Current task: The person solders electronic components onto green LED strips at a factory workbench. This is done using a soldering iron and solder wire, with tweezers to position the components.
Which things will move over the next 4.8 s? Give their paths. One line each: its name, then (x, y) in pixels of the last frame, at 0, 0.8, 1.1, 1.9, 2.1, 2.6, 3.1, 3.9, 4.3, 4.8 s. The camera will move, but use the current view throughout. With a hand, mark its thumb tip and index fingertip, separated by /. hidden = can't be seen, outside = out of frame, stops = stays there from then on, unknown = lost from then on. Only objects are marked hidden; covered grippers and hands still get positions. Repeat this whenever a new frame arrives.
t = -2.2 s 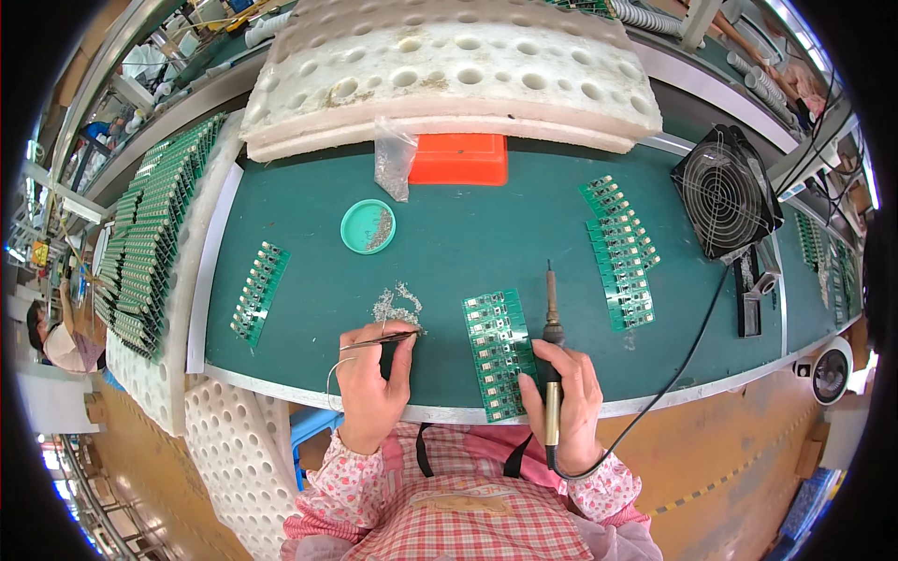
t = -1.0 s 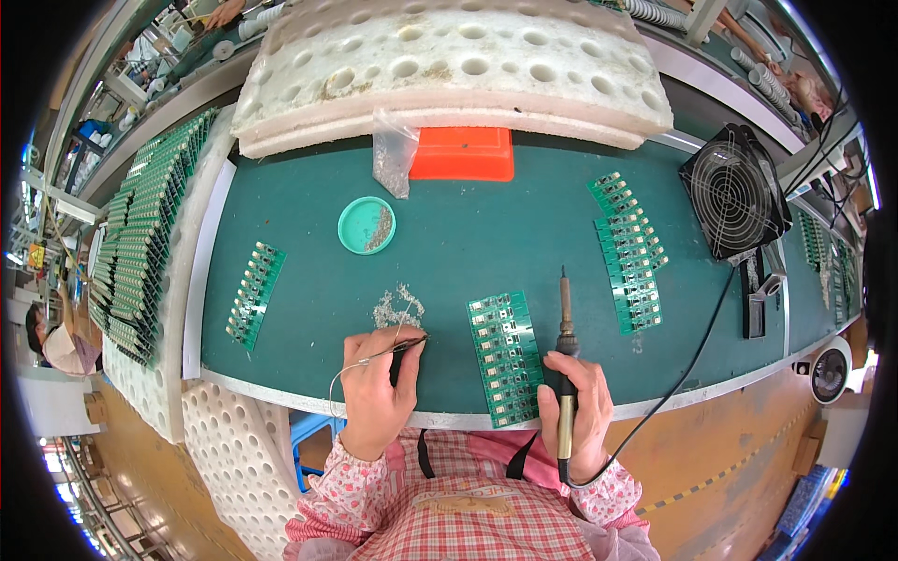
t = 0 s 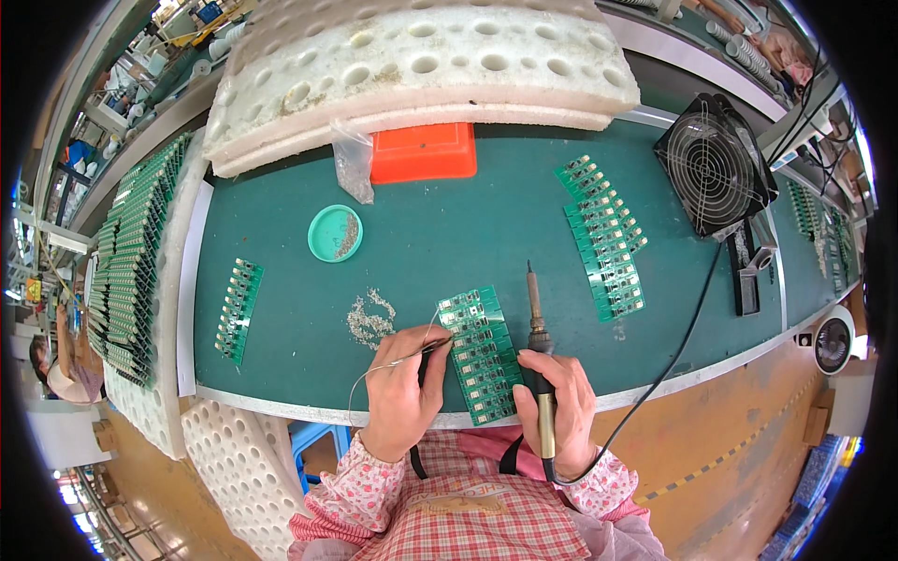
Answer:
soldering iron: (542, 370) (569, 382) (567, 380) (554, 376) (552, 375) (559, 386) (547, 387) (572, 398) stops
metal tweezers: (421, 351) (421, 353) (422, 355) (424, 352) (424, 353) (424, 352) (425, 352) (414, 351) (364, 359) (366, 357)
solder wire: (391, 363) (392, 367) (393, 369) (395, 366) (393, 366) (393, 365) (395, 364) (382, 364) (332, 381) (337, 376)
left hand: (439, 347)/(441, 337) (442, 353)/(443, 336) (441, 349)/(443, 338) (443, 349)/(444, 335) (443, 349)/(445, 335) (444, 350)/(446, 335) (444, 350)/(447, 334) (437, 353)/(435, 339) (388, 358)/(386, 347) (390, 355)/(385, 349)
right hand: (514, 385)/(530, 352) (545, 383)/(553, 368) (546, 379)/(553, 363) (546, 389)/(543, 372) (543, 390)/(541, 372) (540, 377)/(541, 372) (510, 375)/(515, 370) (550, 390)/(553, 382) (555, 387)/(559, 375) (560, 388)/(562, 375)

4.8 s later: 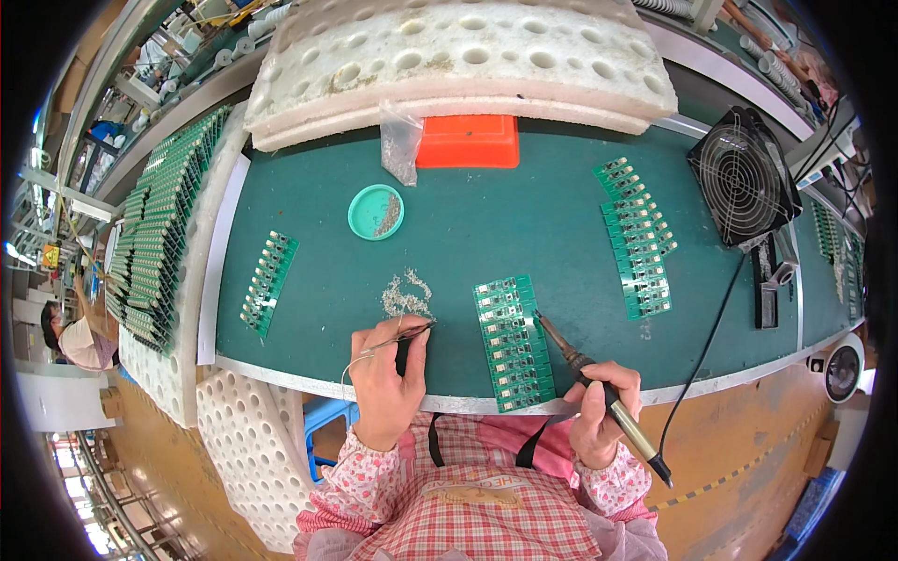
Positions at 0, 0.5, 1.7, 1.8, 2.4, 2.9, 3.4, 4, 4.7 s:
soldering iron: (599, 390) (600, 390) (601, 392) (600, 392) (600, 393) (586, 384) (590, 381) (589, 389) (561, 398)
metal tweezers: (397, 337) (399, 337) (456, 347) (458, 347) stops
solder wire: (366, 353) (368, 354) (425, 357) stops
left hand: (421, 337)/(417, 330) (423, 337)/(418, 333) (475, 343)/(476, 336) (475, 343)/(477, 336) (477, 349)/(480, 333) stops
right hand: (586, 381)/(589, 369) (588, 381)/(591, 370) (582, 381)/(588, 371) (582, 382)/(587, 371) (583, 387)/(585, 374) (575, 396)/(574, 372) (583, 395)/(580, 373) (573, 377)/(574, 370) (535, 384)/(543, 378)

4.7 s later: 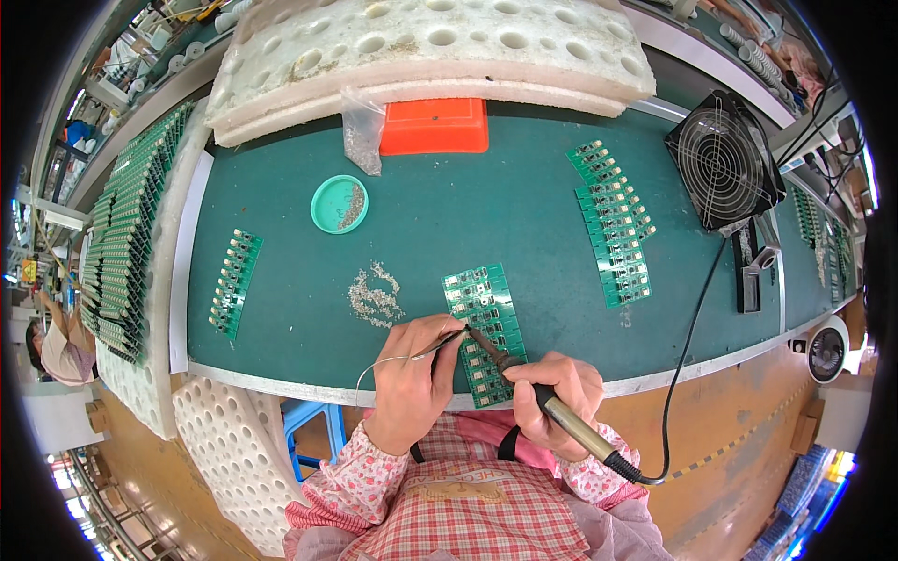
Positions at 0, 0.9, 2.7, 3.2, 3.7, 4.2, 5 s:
soldering iron: (539, 391) (516, 344) (533, 348) (538, 356) (542, 361) (547, 366) (552, 381)
metal tweezers: (434, 346) (360, 335) (372, 334) (419, 337) stops
solder wire: (400, 356) (327, 357) (340, 353) (386, 348) stops
green LED circuit board panel: (487, 334) (477, 310) stops
left hand: (452, 340)/(456, 324) (382, 329)/(381, 318) (392, 331)/(393, 322) (439, 335)/(441, 327) (444, 339)/(446, 325) stops
right hand: (511, 378)/(518, 371) (491, 367)/(498, 327) (506, 362)/(519, 326) (513, 361)/(526, 334) unknown

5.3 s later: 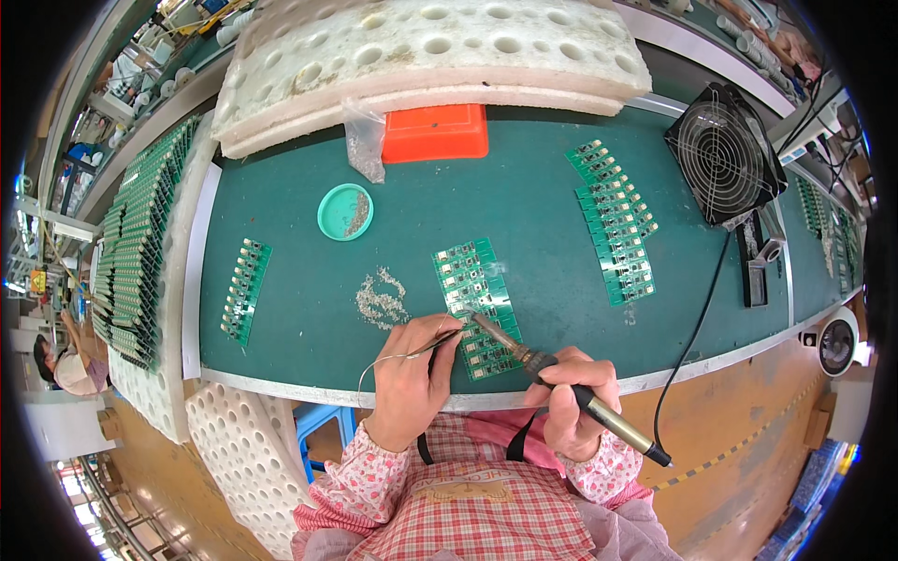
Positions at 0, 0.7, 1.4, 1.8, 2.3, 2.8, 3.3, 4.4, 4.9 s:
soldering iron: (565, 381) (554, 384) (565, 394) (568, 375) (572, 375) (573, 373) (569, 372) (569, 376) (556, 363)
metal tweezers: (431, 345) (431, 345) (431, 344) (406, 343) (373, 327) (379, 330) (379, 330) (425, 331) (425, 331)
solder wire: (398, 355) (399, 355) (399, 355) (371, 359) (340, 346) (347, 342) (347, 345) (393, 344) (394, 345)
right hand: (544, 385)/(549, 371) (521, 371)/(525, 362) (533, 377)/(540, 370) (541, 364)/(550, 350) (548, 363)/(557, 350) (550, 364)/(557, 351) (547, 366)/(555, 352) (541, 372)/(552, 357) (536, 369)/(539, 349)

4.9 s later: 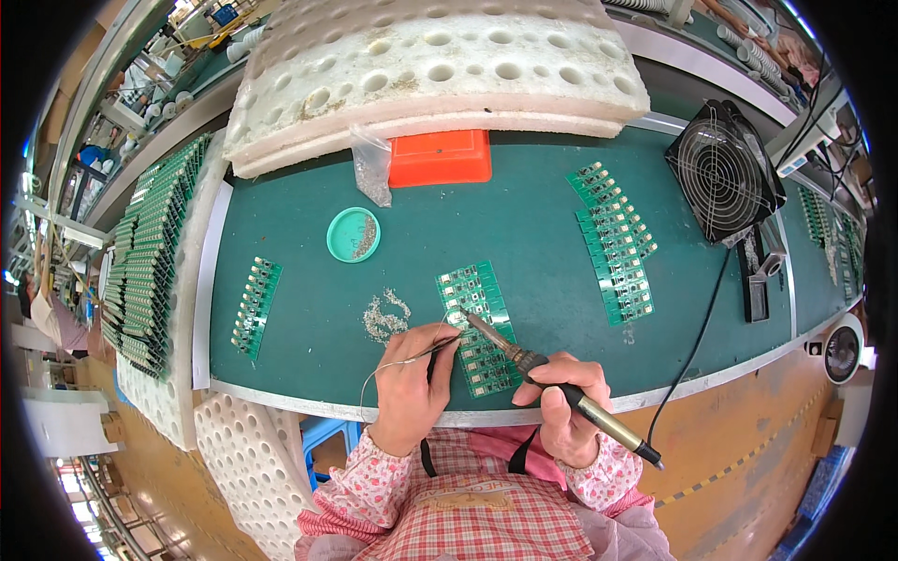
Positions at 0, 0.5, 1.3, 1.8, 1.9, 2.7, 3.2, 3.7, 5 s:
soldering iron: (554, 381) (549, 382) (560, 383) (545, 388) (536, 391) (556, 378) (530, 353) (551, 363) (552, 367)
metal tweezers: (429, 349) (431, 349) (431, 350) (433, 351) (433, 351) (433, 349) (375, 347) (371, 349) (384, 351)
solder wire: (400, 362) (400, 362) (399, 362) (401, 361) (400, 362) (402, 361) (340, 370) (341, 370) (353, 368)
left hand: (449, 344)/(449, 333) (452, 346)/(450, 332) (449, 345)/(450, 337) (451, 346)/(452, 335) (451, 345)/(453, 334) (453, 344)/(454, 332) (398, 350)/(393, 342) (398, 348)/(394, 337) (406, 350)/(409, 339)
right hand: (535, 387)/(538, 368) (537, 397)/(534, 375) (531, 371)/(532, 363) (510, 375)/(515, 367) (506, 376)/(511, 369) (532, 374)/(538, 359) (505, 369)/(514, 328) (526, 369)/(537, 341) (528, 369)/(538, 346)

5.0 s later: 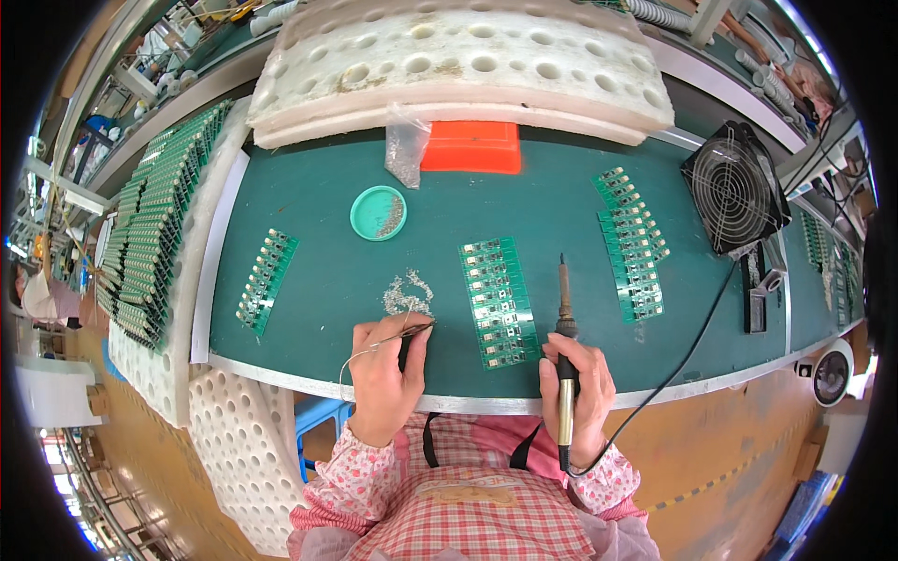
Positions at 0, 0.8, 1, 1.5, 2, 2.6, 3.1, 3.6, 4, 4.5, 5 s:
soldering iron: (567, 359) (564, 361) (563, 361) (566, 365) (577, 386) (582, 384) (572, 383) (558, 392) (555, 393) (579, 396) (587, 393)
metal tweezers: (400, 334) (447, 341) (448, 342) (447, 345) (449, 345) (452, 344) (452, 344) (454, 343) (455, 344) (451, 345) (405, 338)
solder wire: (366, 349) (414, 348) (415, 349) (415, 351) (416, 351) (417, 352) (416, 351) (418, 352) (419, 351) (416, 350) (367, 353)
left hand: (422, 334)/(427, 323) (470, 342)/(473, 328) (469, 342)/(476, 328) (471, 342)/(476, 327) (469, 341)/(475, 327) (469, 341)/(476, 328) (472, 343)/(479, 327) (474, 342)/(479, 327) (474, 341)/(479, 326) (474, 341)/(479, 326) (432, 339)/(432, 327)
right hand: (542, 361)/(556, 337) (539, 364)/(555, 341) (539, 365)/(555, 342) (540, 368)/(556, 347) (557, 399)/(570, 380) (562, 388)/(571, 376) (543, 369)/(553, 364) (526, 380)/(540, 373) (523, 380)/(538, 371) (551, 380)/(565, 374) (566, 386)/(578, 375)

